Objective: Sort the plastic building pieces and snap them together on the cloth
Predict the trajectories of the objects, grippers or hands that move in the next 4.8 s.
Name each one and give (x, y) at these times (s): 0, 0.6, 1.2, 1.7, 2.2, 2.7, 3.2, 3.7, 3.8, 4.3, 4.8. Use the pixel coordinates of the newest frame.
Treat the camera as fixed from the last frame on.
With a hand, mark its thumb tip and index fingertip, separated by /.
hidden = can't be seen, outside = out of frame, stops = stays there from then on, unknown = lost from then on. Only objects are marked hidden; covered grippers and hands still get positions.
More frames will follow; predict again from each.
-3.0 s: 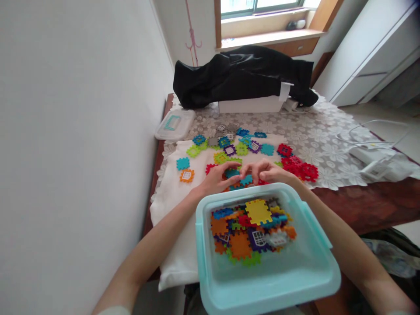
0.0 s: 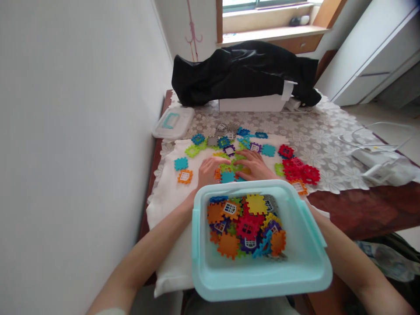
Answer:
lime green window piece: hidden (221, 163) (221, 161) (213, 154) (214, 172) (222, 194) (214, 212) stops
lime green frame piece: hidden hidden (236, 163) (240, 157) (242, 157) (249, 148) (267, 179) (253, 210) stops
left hand: (234, 172)/(230, 165) (226, 169)/(228, 160) (219, 159)/(221, 156) (208, 147)/(216, 154) (212, 161)/(215, 170) (220, 175)/(217, 177) (224, 163)/(222, 168) (236, 176)/(235, 173) (236, 176)/(235, 172) (228, 169)/(231, 169) (225, 165)/(227, 166)
right hand: (236, 173)/(233, 165) (238, 169)/(236, 154) (238, 169)/(235, 159) (243, 160)/(242, 160) (248, 157)/(247, 158) (255, 151)/(255, 153) (263, 173)/(261, 177) (251, 160)/(249, 167) (249, 157)/(247, 158) (244, 164)/(244, 152) (239, 167)/(237, 161)

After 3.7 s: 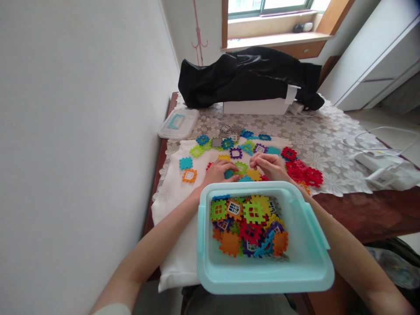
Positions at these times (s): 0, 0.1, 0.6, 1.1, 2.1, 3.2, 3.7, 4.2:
turquoise square piece: hidden hidden hidden (230, 173) (239, 170) (262, 203) (257, 208) (257, 207)
lime green window piece: hidden hidden hidden hidden hidden (233, 161) (236, 161) (244, 162)
left hand: (239, 177)/(239, 173) (239, 177)/(239, 172) (232, 170)/(235, 170) (230, 165)/(231, 166) (234, 168)/(235, 165) (232, 165)/(230, 161) unknown
right hand: (255, 161)/(252, 168) (252, 158)/(251, 159) (248, 165)/(248, 153) (243, 168)/(241, 163) (245, 167)/(245, 169) (267, 170)/(260, 179) (242, 169)/(245, 167) (252, 163)/(252, 162)

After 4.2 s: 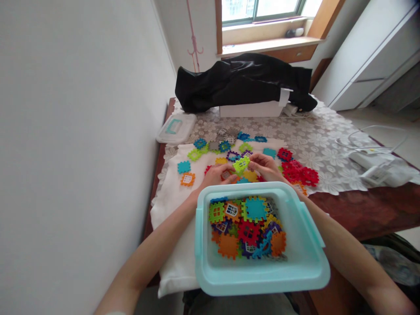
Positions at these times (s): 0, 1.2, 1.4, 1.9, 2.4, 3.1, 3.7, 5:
lime green window piece: (241, 164) (285, 219) stops
orange square piece: hidden (235, 176) (232, 177) (248, 162) (263, 175) (256, 201) (261, 205) (261, 205)
left hand: (237, 181)/(236, 175) (234, 173)/(234, 174) (231, 171)/(232, 172) (236, 178)/(234, 177) (233, 184)/(238, 179) (236, 181)/(236, 181) (231, 179)/(234, 176) (237, 183)/(237, 183)
right hand: (249, 164)/(250, 164) (238, 175)/(237, 175) (238, 177)/(236, 176) (254, 159)/(255, 163) (265, 170)/(263, 175) (254, 174)/(246, 179) (236, 180)/(235, 180) (242, 185)/(239, 181)

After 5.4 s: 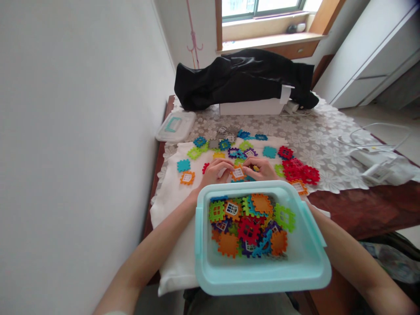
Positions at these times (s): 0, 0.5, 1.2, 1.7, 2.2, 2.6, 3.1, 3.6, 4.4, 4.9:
lime green window piece: (285, 217) (285, 217) (285, 217) (286, 217) (285, 217) (277, 215) stops
orange piece with white window: (238, 173) (249, 158) (258, 170) (265, 178) (264, 198) (267, 205) (268, 204) (268, 204) (267, 204) (265, 203)
turquoise square piece: (184, 165) (184, 165) (184, 165) (184, 165) (184, 165) (184, 165) (184, 165) (184, 165) (188, 166) (197, 165)
red window piece: (206, 167) (209, 167) (213, 166) (217, 167) (222, 169) (220, 164) (216, 165) stops
left hand: (233, 170)/(234, 172) (227, 166)/(231, 166) (221, 163)/(223, 162) (225, 166)/(226, 162) (233, 172)/(233, 161) (237, 188)/(245, 172) (234, 176)/(235, 167) (223, 164)/(222, 159) (220, 163)/(218, 153) (207, 166)/(198, 156)
right hand: (241, 168)/(244, 172) (256, 154)/(256, 159) (261, 163)/(261, 168) (265, 166)/(263, 173) (261, 164)/(260, 175) (247, 160)/(248, 151) (240, 176)/(235, 163) (236, 186)/(224, 173) (238, 172)/(232, 165) (240, 169)/(237, 162)

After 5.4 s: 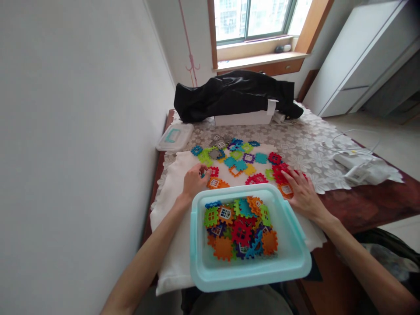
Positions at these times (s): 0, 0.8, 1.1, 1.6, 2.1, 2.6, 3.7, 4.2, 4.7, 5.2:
light teal plastic bin: (247, 236) (253, 239) (256, 240) (254, 237) (255, 238) (255, 237) (257, 238) (257, 238) (257, 243) (253, 243)
orange piece with white window: (286, 189) (273, 177) (268, 173) (268, 165) (271, 162) hidden hidden hidden hidden hidden
bunch of red pieces: (284, 173) (259, 167) (259, 166) (258, 162) (257, 161) (259, 161) (252, 163) (239, 164) (229, 165) (225, 165)
left hand: (211, 170)/(209, 172) (228, 190)/(235, 178) (229, 189)/(235, 178) (229, 184)/(230, 173) (228, 183)/(229, 174) (228, 183)/(229, 175) (228, 182)/(229, 175) (228, 181)/(229, 175) (222, 176)/(224, 166) (223, 174)/(221, 165)
right hand: (278, 191)/(282, 170) (256, 174)/(254, 157) (269, 179)/(273, 161) (262, 171)/(268, 151) (264, 165)/(266, 155) (261, 166)/(266, 151) (260, 166)/(261, 153) (246, 156)/(252, 156) (248, 158)/(240, 154) (245, 162)/(237, 154)

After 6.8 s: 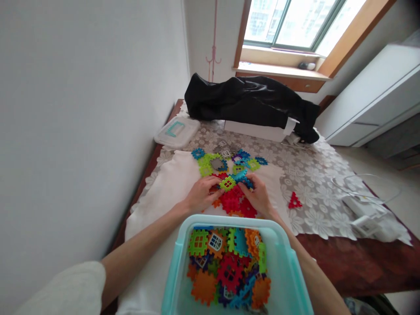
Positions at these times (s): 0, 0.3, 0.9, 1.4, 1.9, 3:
light teal plastic bin: (236, 280) (232, 272) (231, 272) (230, 270) (232, 273) (234, 275)
blue window piece: (246, 182) (243, 182) (244, 181) (268, 189) (259, 234) (254, 233)
lime green window piece: (227, 184) (226, 183) (219, 175) (222, 178) (223, 179) (257, 185)
left hand: (224, 191)/(224, 188) (222, 189)/(223, 186) (217, 179)/(213, 177) (220, 183)/(216, 178) (220, 184)/(218, 180) (226, 200)/(229, 196)
right hand: (239, 184)/(242, 182) (238, 186)/(236, 181) (242, 183)/(237, 178) (268, 186)/(263, 190) (273, 237)/(251, 238) (255, 191)/(253, 190)

